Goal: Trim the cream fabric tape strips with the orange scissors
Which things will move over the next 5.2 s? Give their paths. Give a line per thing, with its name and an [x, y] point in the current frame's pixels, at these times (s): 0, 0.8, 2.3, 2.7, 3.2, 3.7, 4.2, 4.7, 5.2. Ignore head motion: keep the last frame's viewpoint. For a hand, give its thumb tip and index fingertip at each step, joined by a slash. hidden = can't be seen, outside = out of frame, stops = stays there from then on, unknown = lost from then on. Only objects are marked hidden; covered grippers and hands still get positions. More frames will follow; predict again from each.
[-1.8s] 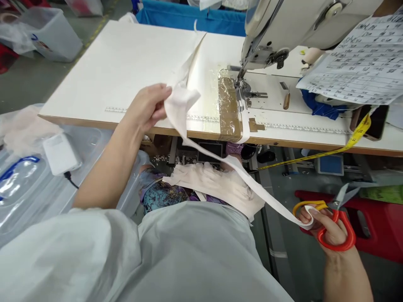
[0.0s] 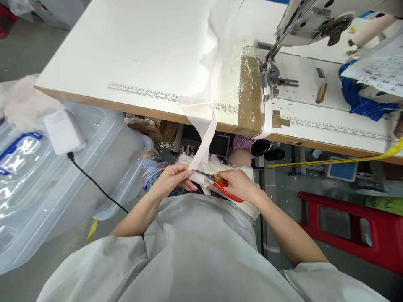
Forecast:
orange-handled scissors: [219, 183] [227, 183] [256, 195] [257, 191] [240, 181] [234, 180] [233, 180] [229, 178] [224, 165]
cream fabric tape strip: [207, 113] [208, 97] [155, 112] [159, 105] [156, 109] [152, 109] stops
left hand: [197, 171]/[194, 177] [199, 169]/[196, 174] [224, 170]/[216, 168] [233, 167]/[221, 170] [225, 164]/[215, 167] [219, 162]/[210, 168] [218, 162]/[209, 168] [217, 164]/[207, 170] [216, 169]/[211, 163]
right hand: [208, 185]/[226, 187] [213, 185]/[231, 186] [242, 191]/[250, 196] [244, 192]/[256, 196] [228, 186]/[241, 188] [221, 182]/[239, 184] [220, 181]/[240, 185] [217, 179]/[236, 184] [210, 171]/[212, 169]

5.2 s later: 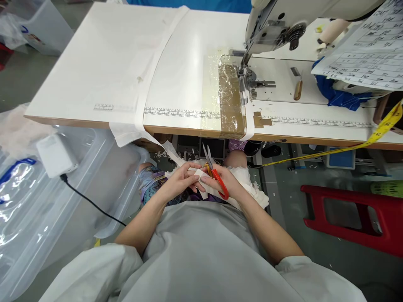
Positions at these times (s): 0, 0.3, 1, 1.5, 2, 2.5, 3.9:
orange-handled scissors: [213, 170] [223, 175] [322, 197] [268, 207] [214, 185] [210, 184] [212, 180]
cream fabric tape strip: [136, 128] [137, 123] [152, 118] [181, 114] [182, 118] [184, 118] [180, 108]
left hand: [205, 175]/[202, 169] [174, 150]/[173, 147] [139, 83]/[141, 96] [187, 181]/[188, 182] [184, 179]/[187, 183] [183, 179]/[185, 184] [182, 178]/[185, 180]
right hand: [200, 178]/[203, 175] [208, 174]/[211, 175] [295, 186]/[293, 194] [254, 204]/[258, 208] [202, 195]/[217, 189] [199, 190]/[217, 186] [199, 184]/[210, 182]

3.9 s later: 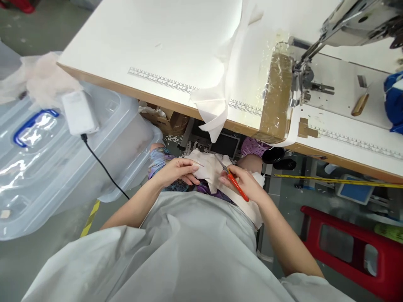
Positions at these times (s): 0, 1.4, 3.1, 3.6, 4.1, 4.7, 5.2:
orange-handled scissors: [231, 178] [256, 186] [286, 226] [268, 229] [242, 205] [229, 207] [234, 209]
cream fabric tape strip: [219, 94] [219, 94] hidden [218, 92] [199, 79] [224, 95] [228, 96]
left hand: [202, 169]/[201, 170] [248, 169]/[238, 171] unknown
right hand: [217, 179]/[226, 179] [238, 180]/[241, 177] [276, 215]/[271, 209] [254, 223]/[254, 222] [232, 201]/[232, 200] [218, 204]/[223, 197] [218, 203]/[229, 198]

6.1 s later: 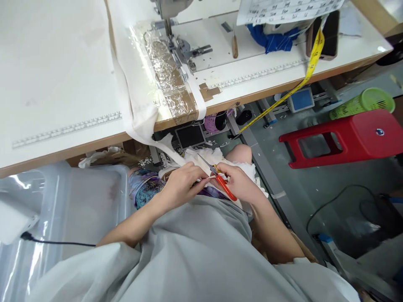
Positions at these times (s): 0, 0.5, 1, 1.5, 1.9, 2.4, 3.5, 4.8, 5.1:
orange-handled scissors: [219, 178] [224, 182] [216, 187] [212, 186] [213, 187] [211, 187] [208, 177] [286, 201] [206, 186]
cream fabric tape strip: [137, 124] [139, 123] [137, 127] [138, 127] [139, 128] [139, 127] [141, 127] [150, 103] [149, 111]
left hand: [208, 180]/[207, 180] [194, 172]/[193, 175] [187, 175]/[189, 180] [184, 174]/[185, 180] [184, 175]/[184, 180] [186, 177]/[185, 182] [190, 179]/[189, 181] [172, 181]/[174, 185] [167, 182]/[170, 185]
right hand: [209, 180]/[219, 180] [213, 192]/[221, 191] [202, 196]/[218, 191] [200, 194]/[219, 189] [200, 193]/[220, 189] [199, 191]/[218, 190] [193, 188]/[201, 184] [259, 196]/[269, 197] [197, 197]/[212, 192]

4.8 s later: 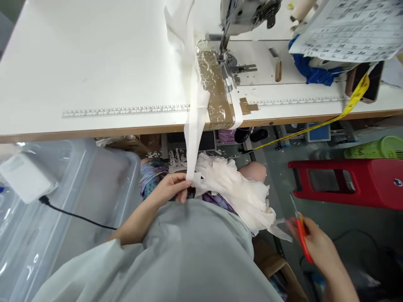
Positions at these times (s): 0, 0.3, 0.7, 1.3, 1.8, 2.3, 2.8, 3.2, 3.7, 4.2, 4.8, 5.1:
orange-handled scissors: [301, 229] [227, 194] [215, 188] [212, 190] [208, 188] [219, 191] [242, 190] [229, 194] [228, 192] [227, 194] [225, 196] [223, 196]
cream fabric tape strip: [196, 105] [195, 111] [192, 116] [192, 117] [191, 117] [192, 110] [134, 122] [130, 137] [148, 136] stops
left hand: [195, 181]/[193, 186] [192, 181]/[190, 185] [185, 182]/[187, 187] [184, 181]/[187, 187] [184, 182]/[184, 189] [177, 161]/[174, 151] [144, 173]/[142, 173] [188, 182]/[186, 182] [209, 182]/[205, 184] [205, 178]/[200, 184] stops
right hand: [273, 217]/[282, 220] [217, 203]/[230, 202] [203, 197]/[219, 193] [200, 193]/[220, 191] [196, 191]/[212, 190] [206, 194]/[222, 194] [228, 193]/[235, 196] [216, 196]/[230, 198] [216, 198]/[229, 199] [215, 200]/[228, 202] [212, 198]/[232, 199] [211, 197]/[231, 199]

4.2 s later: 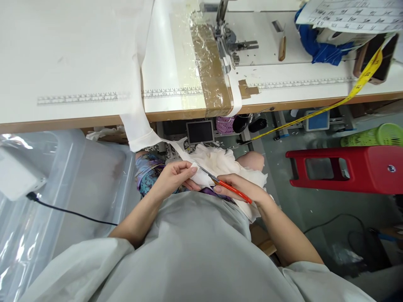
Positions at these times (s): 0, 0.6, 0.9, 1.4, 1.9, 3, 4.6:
orange-handled scissors: [225, 185] [223, 186] [221, 186] [217, 184] [218, 169] [315, 186] [294, 209]
cream fabric tape strip: [137, 124] [137, 125] [136, 125] [139, 124] [137, 123] [105, 109] [181, 112]
left hand: [201, 168]/[197, 175] [201, 169]/[196, 175] [199, 169]/[195, 175] [200, 172]/[194, 179] [204, 173]/[200, 177] [117, 92]/[104, 72] [181, 173]/[181, 179]
right hand: [213, 190]/[226, 192] [209, 188]/[231, 189] [209, 188]/[229, 189] [205, 187]/[222, 188] [203, 179]/[207, 175] [282, 180]/[280, 185] [274, 203]/[282, 207]

